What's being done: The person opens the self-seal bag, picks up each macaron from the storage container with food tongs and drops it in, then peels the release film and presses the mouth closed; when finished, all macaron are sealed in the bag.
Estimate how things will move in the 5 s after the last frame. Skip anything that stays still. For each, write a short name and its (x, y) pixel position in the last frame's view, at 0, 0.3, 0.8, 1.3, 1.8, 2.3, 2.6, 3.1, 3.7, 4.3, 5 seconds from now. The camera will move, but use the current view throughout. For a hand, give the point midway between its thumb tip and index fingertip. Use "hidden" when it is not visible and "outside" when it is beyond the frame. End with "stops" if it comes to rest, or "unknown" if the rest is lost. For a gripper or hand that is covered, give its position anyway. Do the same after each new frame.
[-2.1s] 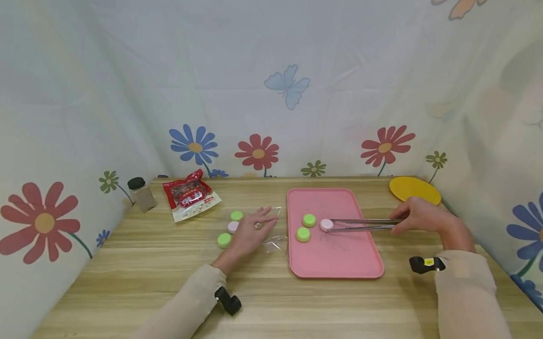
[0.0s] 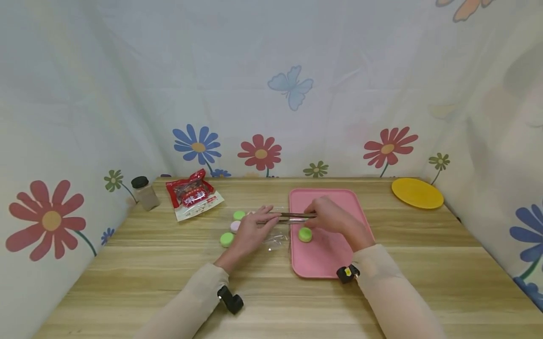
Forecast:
metal food tongs: (291, 218) (290, 217) (297, 219) (329, 219) (348, 223) (349, 221) (340, 220) (328, 222) (299, 229) (284, 236) (289, 235)
green macaron: (311, 220) (311, 220) (311, 220) (311, 220) (311, 220) (311, 218) (301, 218) (289, 221) hidden hidden hidden
right hand: (297, 223) (296, 223) (306, 222) (340, 222) (357, 224) (357, 224) (349, 223) (340, 224) (306, 231) (288, 237) (295, 237)

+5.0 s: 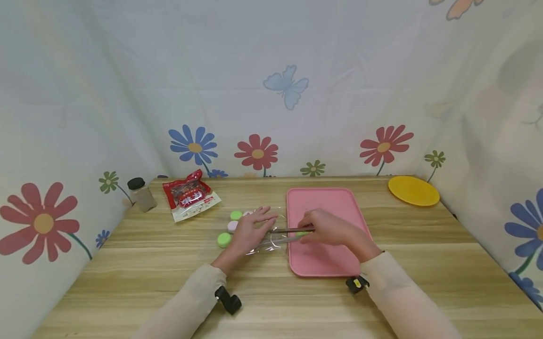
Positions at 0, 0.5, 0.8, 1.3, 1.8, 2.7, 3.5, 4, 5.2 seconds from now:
metal food tongs: (287, 234) (314, 227) (329, 227) (337, 228) (338, 229) (322, 220) (294, 226) (290, 226) (305, 219)
green macaron: (301, 234) (301, 234) (301, 234) (301, 234) (302, 233) (283, 224) hidden hidden hidden
right hand: (293, 236) (327, 226) (342, 226) (351, 225) (352, 226) (332, 221) (299, 227) (295, 227) (315, 220)

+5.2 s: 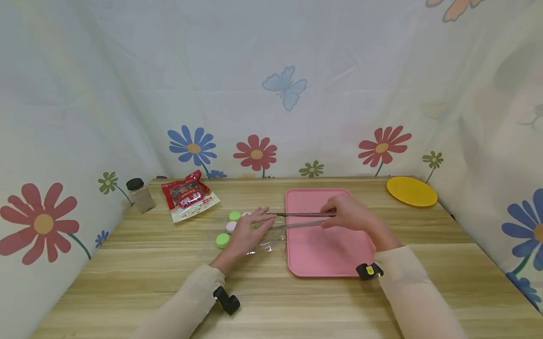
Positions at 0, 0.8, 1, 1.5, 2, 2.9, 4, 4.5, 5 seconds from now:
metal food tongs: (304, 219) (349, 189) (360, 187) (371, 198) (373, 205) (377, 212) (381, 215) stops
right hand: (314, 221) (356, 203) (365, 202) (376, 212) (376, 219) (376, 220) (297, 224) (273, 247) (266, 245)

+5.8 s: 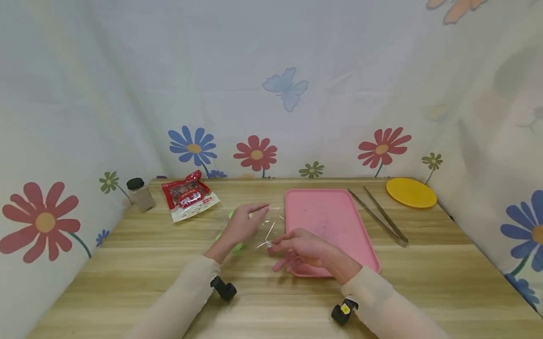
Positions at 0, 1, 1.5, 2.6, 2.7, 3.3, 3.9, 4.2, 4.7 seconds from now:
clear self-seal bag: (253, 233) (250, 232) (247, 253) (251, 260) stops
pink macaron: hidden hidden (232, 239) (230, 255) stops
green macaron: hidden (237, 243) (252, 263) (265, 264) (266, 264) (268, 260) stops
green macaron: hidden (248, 227) (245, 244) (245, 253) stops
left hand: (264, 204) (256, 211) (233, 223) (223, 230) stops
right hand: (267, 245) (268, 250) (280, 234) (277, 225) (278, 225) (246, 207) (223, 213) stops

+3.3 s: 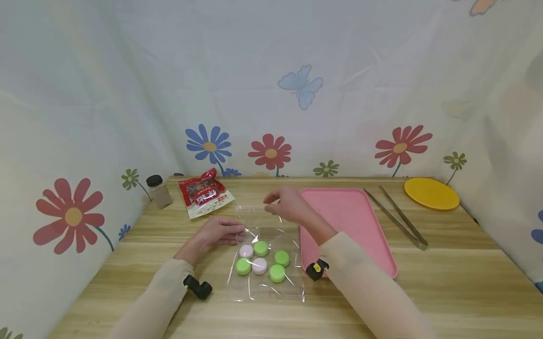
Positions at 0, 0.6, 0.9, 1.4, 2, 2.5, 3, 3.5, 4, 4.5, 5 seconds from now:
right hand: (260, 205) (237, 211) (235, 209) (234, 213) (234, 212) (239, 198) (234, 213) (235, 213) (243, 204) (236, 215) (236, 216)

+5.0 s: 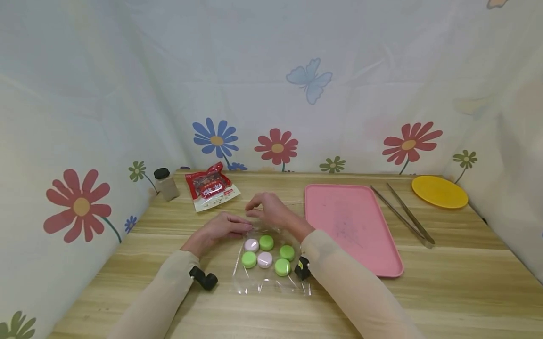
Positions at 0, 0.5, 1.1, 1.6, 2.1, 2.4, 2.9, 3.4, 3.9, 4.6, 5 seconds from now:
clear self-seal bag: (271, 251) (271, 251) (270, 251) (271, 250) (271, 247) (272, 248) (272, 247) (272, 247) (271, 247) (271, 246) (270, 240)
thin clear release film strip: hidden hidden (254, 215) (276, 199) hidden hidden hidden hidden hidden hidden hidden
left hand: (247, 225) (247, 225) (247, 224) (247, 224) (243, 219) (244, 220) (244, 220) (244, 219) (244, 219) (243, 212) (239, 208)
right hand: (242, 210) (242, 210) (250, 205) (276, 183) (374, 173) (367, 182) (372, 199) (364, 186) (302, 209) (291, 209) (289, 203)

